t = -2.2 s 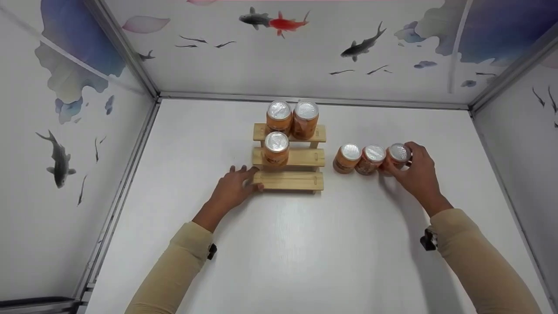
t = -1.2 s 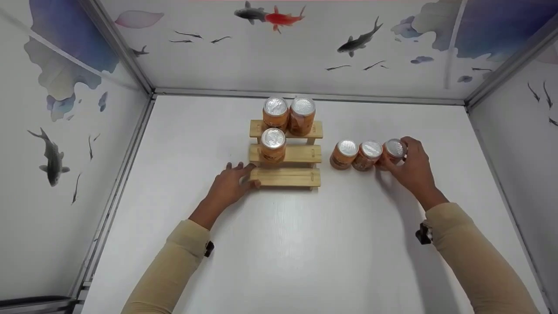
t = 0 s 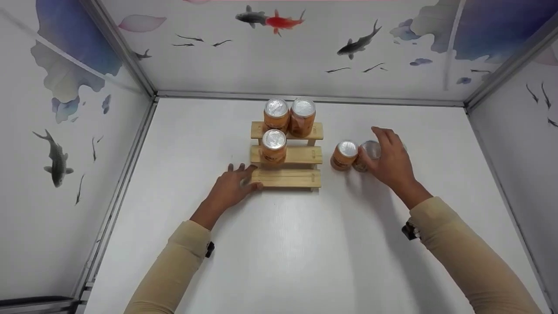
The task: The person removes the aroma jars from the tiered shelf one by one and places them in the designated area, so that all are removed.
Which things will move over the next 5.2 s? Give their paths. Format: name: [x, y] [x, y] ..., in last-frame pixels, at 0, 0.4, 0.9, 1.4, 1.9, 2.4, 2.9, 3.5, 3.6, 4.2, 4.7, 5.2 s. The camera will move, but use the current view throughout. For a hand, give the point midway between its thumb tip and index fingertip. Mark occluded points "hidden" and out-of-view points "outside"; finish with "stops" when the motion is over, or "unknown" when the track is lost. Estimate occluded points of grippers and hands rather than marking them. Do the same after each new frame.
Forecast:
orange can with silver lid: [274, 146] [274, 146] [274, 146] [274, 146] [274, 146] [274, 146] [274, 146] [274, 145] [274, 145] [274, 145] [277, 143] [290, 143]
right hand: [369, 140] [349, 144] [330, 146] [317, 148] [302, 148] [289, 147] [282, 145] [278, 145] [278, 145] [277, 145] [280, 143] [293, 142]

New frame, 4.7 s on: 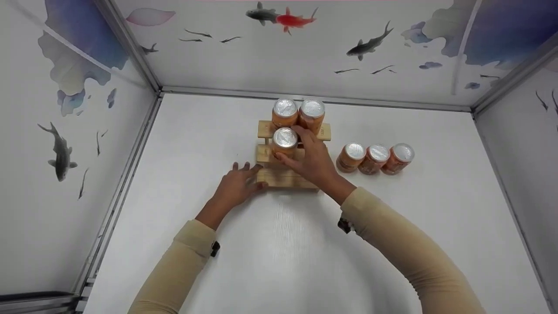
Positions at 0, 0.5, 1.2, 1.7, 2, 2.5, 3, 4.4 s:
orange can with silver lid: [284, 143] [297, 143] [315, 149] [325, 153] [331, 155] [341, 158] [347, 165] [352, 177]
right hand: [288, 143] [301, 143] [318, 150] [329, 154] [335, 156] [345, 159] [351, 166] [353, 178]

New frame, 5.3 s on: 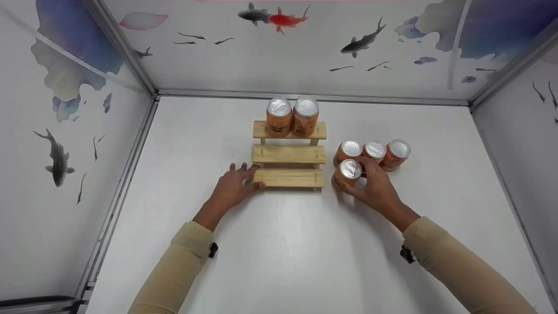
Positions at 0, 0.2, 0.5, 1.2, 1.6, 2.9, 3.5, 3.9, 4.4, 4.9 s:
right hand: [350, 174] [350, 173] [351, 173] [355, 167] [354, 161] [328, 134] [318, 122] [313, 117] [310, 113] [309, 112]

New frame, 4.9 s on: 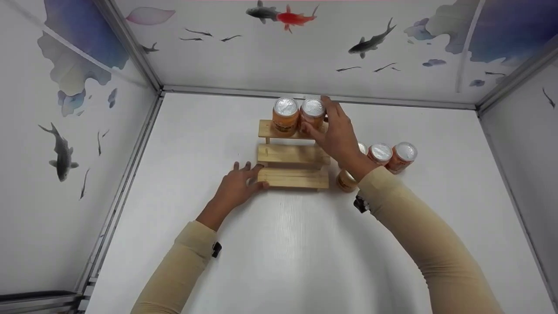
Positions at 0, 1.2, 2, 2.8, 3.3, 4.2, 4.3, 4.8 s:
orange can with silver lid: [312, 114] [312, 114] [319, 116] [339, 124] [355, 132] [380, 146] [381, 148] [388, 154]
right hand: [316, 112] [313, 114] [321, 114] [341, 122] [357, 129] [381, 144] [383, 146] [391, 152]

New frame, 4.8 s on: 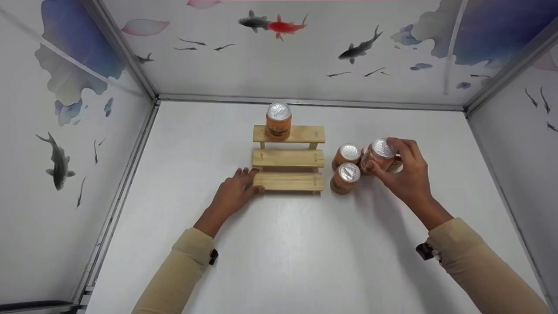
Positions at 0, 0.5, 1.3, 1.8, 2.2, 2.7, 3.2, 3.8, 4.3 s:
orange can with silver lid: [379, 155] [384, 163] [384, 174] [376, 178] [375, 177] [375, 177] [373, 178] [364, 176] [364, 176]
right hand: [381, 153] [383, 160] [379, 173] [374, 178] [373, 180] [373, 179] [373, 179] [377, 173] [373, 162]

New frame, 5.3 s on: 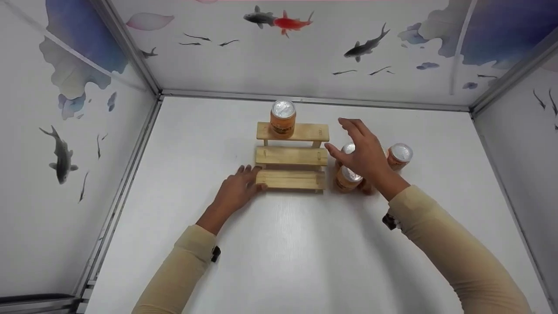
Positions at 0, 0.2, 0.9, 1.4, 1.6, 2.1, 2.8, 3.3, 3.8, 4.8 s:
right hand: [335, 134] [329, 131] [308, 125] [297, 122] [294, 121] [290, 119] [288, 116] [287, 115] [287, 115] [292, 117]

